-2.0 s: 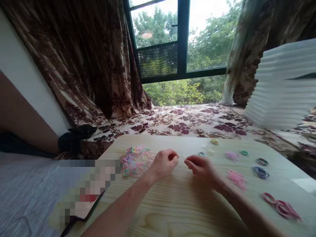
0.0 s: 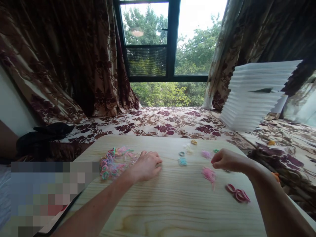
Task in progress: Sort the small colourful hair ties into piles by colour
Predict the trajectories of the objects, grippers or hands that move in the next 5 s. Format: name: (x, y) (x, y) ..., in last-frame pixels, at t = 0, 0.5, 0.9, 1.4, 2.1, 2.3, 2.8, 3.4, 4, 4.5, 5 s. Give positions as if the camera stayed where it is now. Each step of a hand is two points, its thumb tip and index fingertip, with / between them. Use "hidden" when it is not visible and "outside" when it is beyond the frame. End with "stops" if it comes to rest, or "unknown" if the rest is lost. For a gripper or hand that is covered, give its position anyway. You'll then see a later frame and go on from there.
small light blue hair tie: hidden hidden hidden hidden hidden hidden (163, 160) (165, 164) (166, 166) stops
left hand: (160, 166)/(162, 168) (139, 154)/(140, 157) (143, 150)/(146, 151) (147, 154)/(147, 157) (158, 163)/(159, 164) (147, 156)/(149, 158) (161, 161)/(164, 161) (164, 164)/(165, 163) (164, 166)/(166, 170) (162, 164)/(163, 170) (162, 164)/(163, 170)
right hand: (216, 165)/(221, 171) (161, 167)/(160, 171) (162, 167)/(162, 172) (163, 169)/(162, 173) (163, 167)/(162, 171) (162, 168)/(162, 171) (166, 163)/(165, 159) (164, 165)/(163, 165) (166, 164)/(165, 168) stops

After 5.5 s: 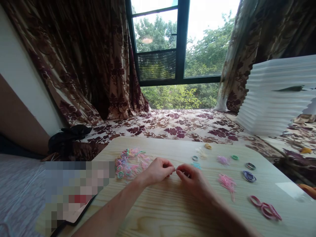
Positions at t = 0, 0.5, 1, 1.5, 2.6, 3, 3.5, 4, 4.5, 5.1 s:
small light blue hair tie: (176, 170) (175, 169) (176, 168) (182, 164) (199, 164) hidden hidden hidden hidden hidden
right hand: (176, 170)/(175, 173) (178, 168)/(177, 174) (177, 168)/(176, 168) (182, 163)/(181, 167) (201, 161)/(200, 166) (179, 170)/(177, 176) (178, 169)/(175, 169) (178, 168)/(176, 171) (179, 168)/(177, 172) (179, 165)/(179, 174)

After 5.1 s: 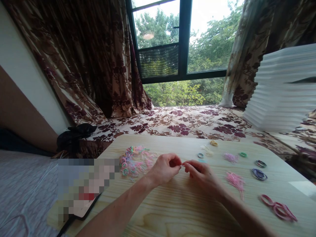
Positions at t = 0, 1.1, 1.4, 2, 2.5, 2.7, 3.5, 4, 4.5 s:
small lilac hair tie: (182, 165) (236, 153) (234, 156) hidden hidden hidden hidden hidden hidden
small pale yellow hair tie: hidden hidden hidden hidden hidden hidden hidden (167, 156) (182, 160)
left hand: (181, 166)/(182, 167) (176, 167)/(178, 166) (176, 166)/(178, 166) (172, 159)/(174, 159) (149, 149)/(152, 151) (154, 152)/(158, 153) (162, 155)/(164, 157) (165, 155)/(166, 156) (179, 161)/(181, 162)
right hand: (185, 163)/(184, 172) (237, 151)/(235, 153) (234, 153)/(233, 155) (218, 146)/(215, 147) (184, 167)/(183, 172) (184, 168)/(183, 173) (184, 167)/(183, 172) (185, 167)/(183, 171) (187, 163)/(183, 159)

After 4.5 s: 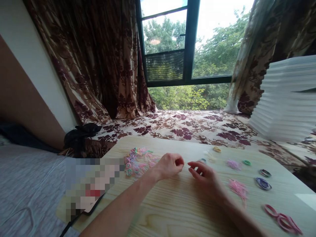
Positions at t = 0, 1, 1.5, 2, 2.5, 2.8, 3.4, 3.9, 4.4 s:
small pale yellow hair tie: (185, 164) (217, 157) (216, 160) hidden hidden hidden hidden hidden hidden
thin green hair tie: hidden hidden hidden hidden (149, 152) (149, 152) (150, 148) (180, 165) (185, 170)
left hand: (181, 165)/(183, 166) (178, 168)/(181, 170) (178, 169)/(181, 171) (178, 169)/(181, 170) (139, 143)/(140, 144) (141, 145)/(143, 146) (150, 146)/(152, 147) (176, 166)/(177, 165) (182, 171)/(182, 170)
right hand: (189, 167)/(186, 164) (219, 156)/(217, 157) (219, 159)/(216, 160) (206, 159)/(203, 160) (187, 172)/(185, 174) (187, 173)/(185, 174) (188, 172)/(185, 174) (188, 169)/(183, 166) (188, 169)/(185, 171)

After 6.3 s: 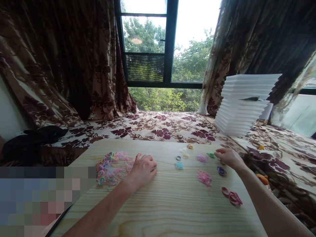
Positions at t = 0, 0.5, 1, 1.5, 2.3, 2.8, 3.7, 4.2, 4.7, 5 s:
small pink hair tie: hidden hidden hidden hidden hidden hidden hidden (140, 164) (156, 170) (159, 171)
left hand: (156, 168)/(157, 170) (156, 167)/(156, 170) (156, 167)/(157, 170) (156, 168)/(156, 171) (156, 168)/(156, 171) (134, 153)/(136, 154) (141, 161)/(140, 163) (138, 164)/(139, 167) (154, 170)/(156, 170) (157, 172)/(158, 172)
right hand: (214, 152)/(215, 153) (214, 152)/(214, 151) (209, 156)/(208, 158) (223, 164)/(223, 166) (169, 162)/(168, 166) (166, 170)/(164, 174) (164, 171)/(163, 173) (165, 170)/(163, 173) (162, 168)/(159, 166) (161, 170)/(159, 174)

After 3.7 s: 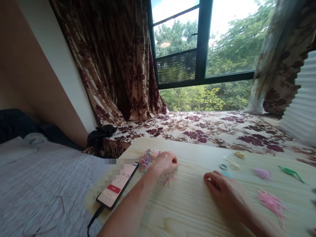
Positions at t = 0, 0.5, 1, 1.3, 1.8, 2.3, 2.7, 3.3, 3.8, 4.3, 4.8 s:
small pink hair tie: hidden (177, 166) (196, 176) (201, 178) (213, 178) (266, 193) hidden hidden hidden hidden hidden
small pale hair tie: hidden hidden hidden hidden hidden hidden hidden hidden (173, 163) (196, 173) (201, 176)
left hand: (178, 163)/(177, 165) (175, 165)/(176, 168) (194, 176)/(196, 176) (198, 178)/(199, 179) (192, 172)/(194, 173) (185, 162)/(185, 165) (177, 158)/(177, 161) (170, 162)/(172, 163) (169, 165)/(172, 167) (194, 173)/(195, 174) (200, 178)/(198, 173)
right hand: (207, 179)/(204, 182) (207, 179)/(205, 181) (203, 175)/(199, 172) (203, 178)/(200, 181) (214, 177)/(213, 183) (268, 191)/(272, 201) (256, 180)/(264, 193) (206, 182)/(204, 188) (207, 182)/(205, 187) (206, 176)/(199, 168) (206, 177)/(200, 171)

